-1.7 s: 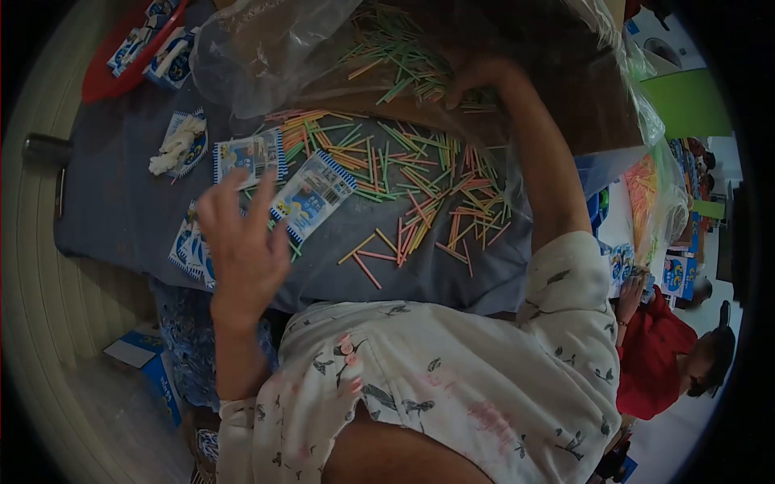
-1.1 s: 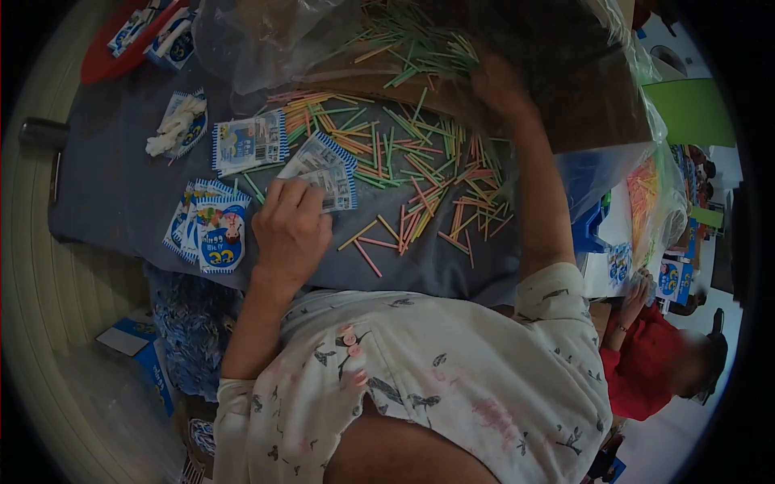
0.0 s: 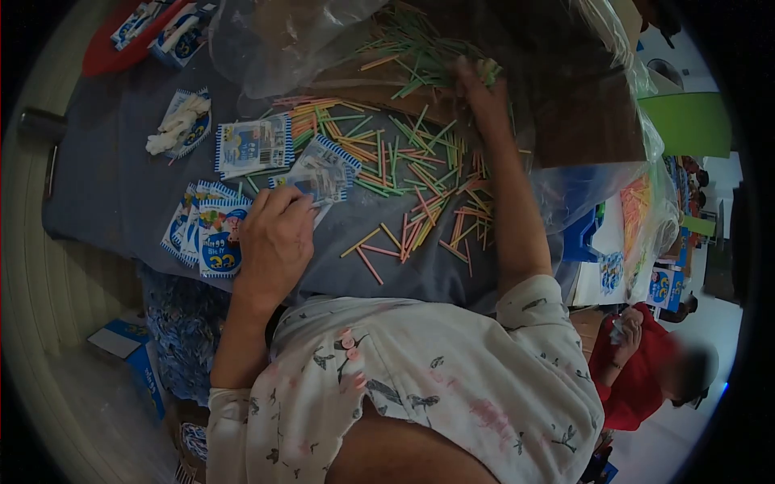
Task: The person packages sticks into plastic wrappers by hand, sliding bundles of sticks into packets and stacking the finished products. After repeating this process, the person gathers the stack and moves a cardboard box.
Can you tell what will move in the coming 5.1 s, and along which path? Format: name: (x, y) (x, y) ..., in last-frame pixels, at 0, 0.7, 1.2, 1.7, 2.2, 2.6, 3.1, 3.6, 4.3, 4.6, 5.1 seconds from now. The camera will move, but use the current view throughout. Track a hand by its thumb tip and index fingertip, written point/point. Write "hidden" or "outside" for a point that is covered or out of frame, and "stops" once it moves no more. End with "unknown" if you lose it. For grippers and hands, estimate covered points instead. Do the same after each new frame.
blue and white plastic wrapper: (318, 173) (364, 145) (424, 127) (433, 75) (421, 57) (353, 184) (233, 223) (230, 236) stops
blue and white plastic wrapper: hidden hidden hidden hidden hidden (330, 159) (330, 159) (321, 169) (324, 166) (314, 175) (318, 173)
bundle of colored sticks: (484, 73) (548, 112) (518, 121) (464, 71) hidden hidden hidden hidden hidden hidden hidden
left hand: (306, 213)/(308, 199) (338, 167)/(337, 162) (410, 141)/(417, 127) (410, 92)/(410, 84) (396, 77)/(398, 68) (364, 196)/(358, 173) (234, 224)/(227, 194) (321, 216)/(323, 191) (319, 196)/(320, 183) (316, 211)/(317, 199) (310, 212)/(311, 208)
right hand: (456, 65)/(451, 69) (573, 88)/(507, 47) (529, 89)/(441, 79) (480, 38)/(430, 30) (495, 42)/(488, 25) (389, 178)/(378, 164) (453, 59)/(445, 32) (375, 15)/(385, 9) (397, 58)/(405, 57) (429, 66)/(425, 48) (422, 70)/(423, 53)

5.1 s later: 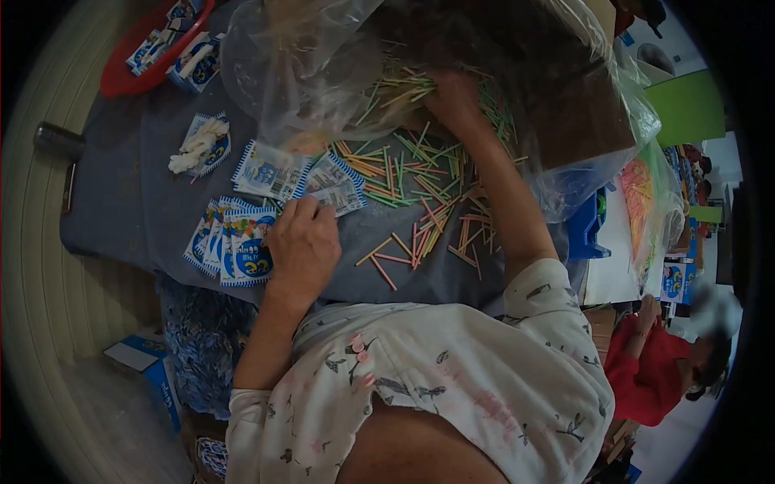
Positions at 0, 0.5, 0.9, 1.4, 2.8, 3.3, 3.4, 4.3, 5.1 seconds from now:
blue and white plastic wrapper: (332, 186) (333, 210) stops
large clear plastic bag: (303, 73) (303, 73) (337, 49) (386, 6) (378, 8) (373, 18) (366, 19) (385, 43) (323, 60)
left hand: (325, 223)/(326, 219) (339, 191)/(303, 156) (301, 32)/(295, 11) (328, 11)/outside outside outside outside (357, 89)/(378, 68) (387, 131)/(385, 119)
right hand: (420, 89)/(420, 73) (420, 108)/(410, 72) (399, 83)/(408, 36) (356, 4)/outside (478, 50)/(477, 40) (493, 37)/(499, 28) (494, 29)/(501, 21) (461, 171)/(454, 160) (465, 50)/(481, 24)

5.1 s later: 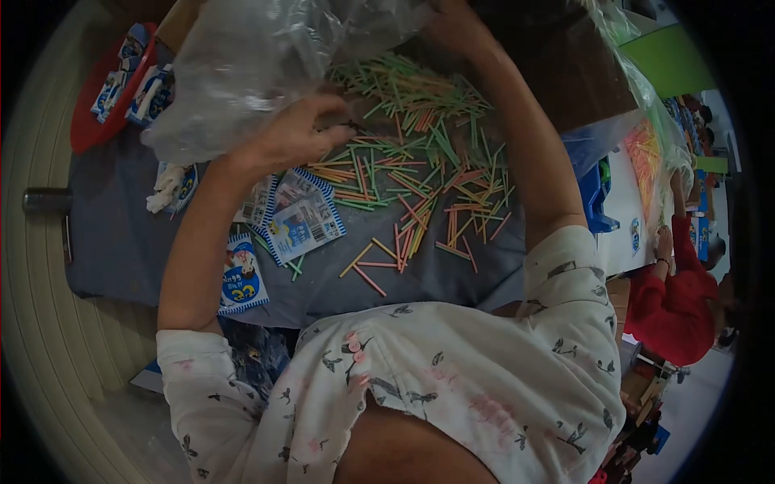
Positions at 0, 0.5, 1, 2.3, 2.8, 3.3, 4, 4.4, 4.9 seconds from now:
blue and white plastic wrapper: (303, 227) (303, 227) hidden (295, 205) (319, 192) (355, 127) (370, 141) (241, 263) (243, 278)
blue and white plastic wrapper: hidden hidden hidden hidden hidden hidden (268, 232) (268, 232) (284, 210)
large clear plastic bag: (260, 73) (256, 66) (231, 107) stops
bundle of colored sticks: hidden hidden hidden (445, 72) (506, 65) (417, 106) hidden hidden hidden
left hand: (343, 135)/(341, 120) (355, 10)/outside (308, 220)/(308, 195) (284, 237)/(283, 233) (314, 218)/(303, 215) (359, 145)/(351, 136) (387, 168)/(375, 130) (256, 286)/(247, 261) (320, 234)/(315, 218)
right hand: (427, 21)/outside (386, 66)/(395, 26) (361, 65)/(357, 51) (412, 71)/(408, 71) (508, 36)/(468, 32) (391, 92)/(336, 91) (377, 86)/(322, 108) (337, 77)/(320, 55) (341, 84)/(330, 72)

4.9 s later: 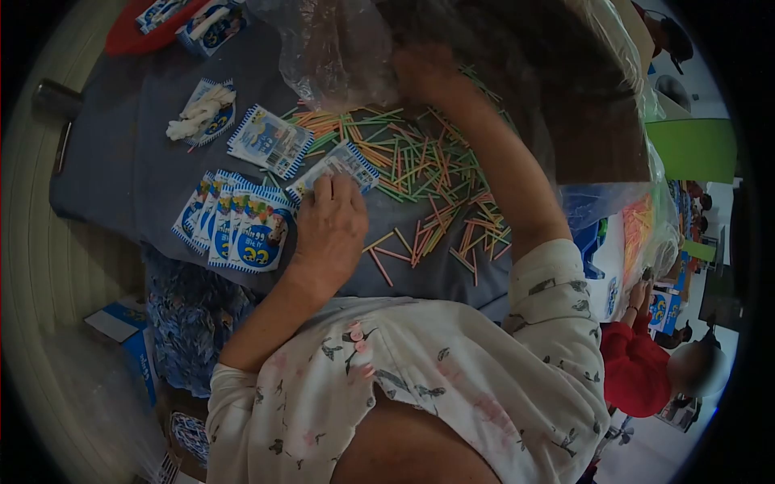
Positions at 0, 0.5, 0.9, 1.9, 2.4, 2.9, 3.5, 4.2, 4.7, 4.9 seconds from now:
blue and white plastic wrapper: (335, 173) (353, 175) (353, 177) (350, 175) (425, 140) (441, 138) (274, 221) (258, 248) stops
blue and white plastic wrapper: hidden hidden hidden hidden hidden (320, 188) (320, 188) (346, 173) stops
bundle of colored sticks: hidden (425, 41) (470, 76) (497, 87) (541, 122) (474, 134) hidden hidden hidden hidden
bundle of colored sticks: hidden hidden hidden hidden hidden hidden hidden (471, 88) (471, 80) (523, 87)
left hand: (349, 210)/(350, 193) (343, 198)/(347, 186) (341, 211)/(343, 202) (331, 202)/(335, 190) (401, 162)/(394, 156) (424, 159)/(424, 145) (286, 229)/(286, 218) (349, 205)/(350, 198) (351, 216)/(350, 211) (345, 214)/(350, 204)
right hand: (406, 79)/(398, 64) (434, 58)/(424, 34) (465, 81)/(468, 67) (484, 84)/(486, 70) (561, 101)/(512, 107) (464, 130)/(422, 90) (456, 105)/(462, 56) (478, 123)/(485, 92) (481, 90)/(478, 70) (495, 75)/(493, 63)

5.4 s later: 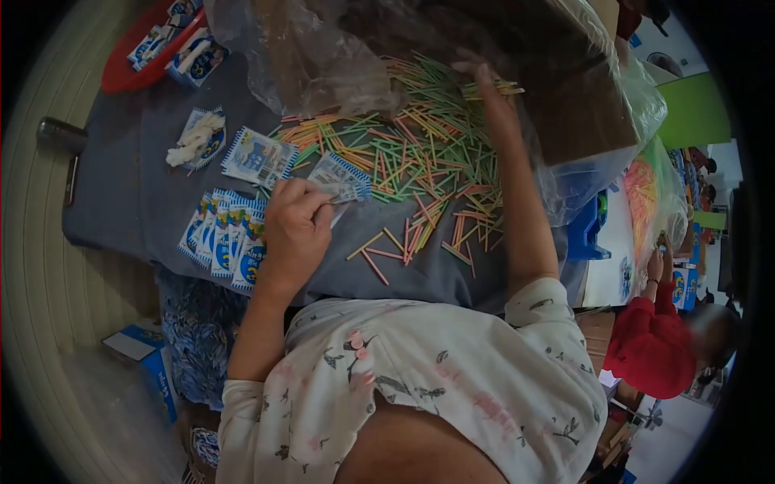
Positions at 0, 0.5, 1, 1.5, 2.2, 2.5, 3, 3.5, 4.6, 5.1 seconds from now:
blue and white plastic wrapper: (338, 179) (369, 158) (361, 162) (363, 214) (260, 239) stops
blue and white plastic wrapper: hidden hidden hidden (305, 193) (333, 178) (333, 178) (331, 182) (330, 191) (333, 198) (327, 198)
bundle of colored sticks: (493, 90) (417, 127) (383, 147) hidden hidden hidden hidden hidden hidden hidden
bundle of colored sticks: hidden hidden hidden hidden hidden hidden hidden hidden (429, 104) (522, 84)
left hand: (323, 205)/(328, 197) (354, 177)/(352, 164) (348, 181)/(350, 163) (339, 233)/(339, 222) (342, 215)/(337, 191) (335, 213)/(335, 204) (333, 207)/(333, 197) (331, 226)/(335, 214) (330, 232)/(332, 220) (321, 227)/(323, 221)
right hand: (471, 66)/(454, 69) (401, 101)/(358, 127) (355, 172)/(320, 155) (362, 242)/(327, 184) (431, 89)/(431, 72) (429, 86)/(431, 78) (451, 71)/(441, 52) (444, 92)/(447, 63) (452, 112)/(456, 103) (486, 76)/(481, 73)

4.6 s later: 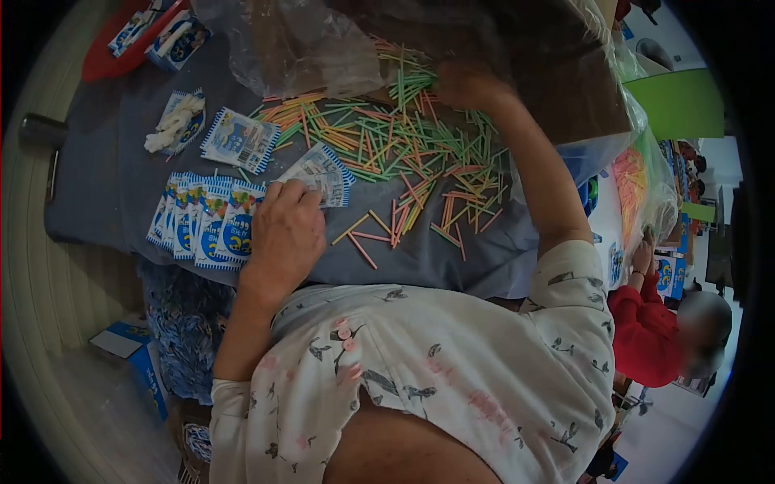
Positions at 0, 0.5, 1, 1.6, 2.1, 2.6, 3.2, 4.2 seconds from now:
blue and white plastic wrapper: (317, 178) (311, 178) (317, 178) (326, 174) (351, 161) (381, 135) (401, 148) (248, 225)
bundle of colored sticks: (417, 83) (515, 65) (476, 81) (478, 77) (515, 86) (441, 108) (436, 126) hidden
left hand: (314, 214)/(316, 202) (304, 209)/(307, 203) (306, 207)/(307, 201) (310, 201)/(314, 188) (334, 179)/(332, 167) (378, 155)/(378, 141) (407, 165)/(407, 138) (315, 210)/(316, 197)
right hand: (441, 92)/(444, 83) (477, 56)/(472, 53) (443, 76)/(454, 63) (455, 72)/(444, 56) (523, 59)/(468, 37) (398, 111)/(354, 118) (432, 94)/(370, 86) (470, 100)/(467, 68)

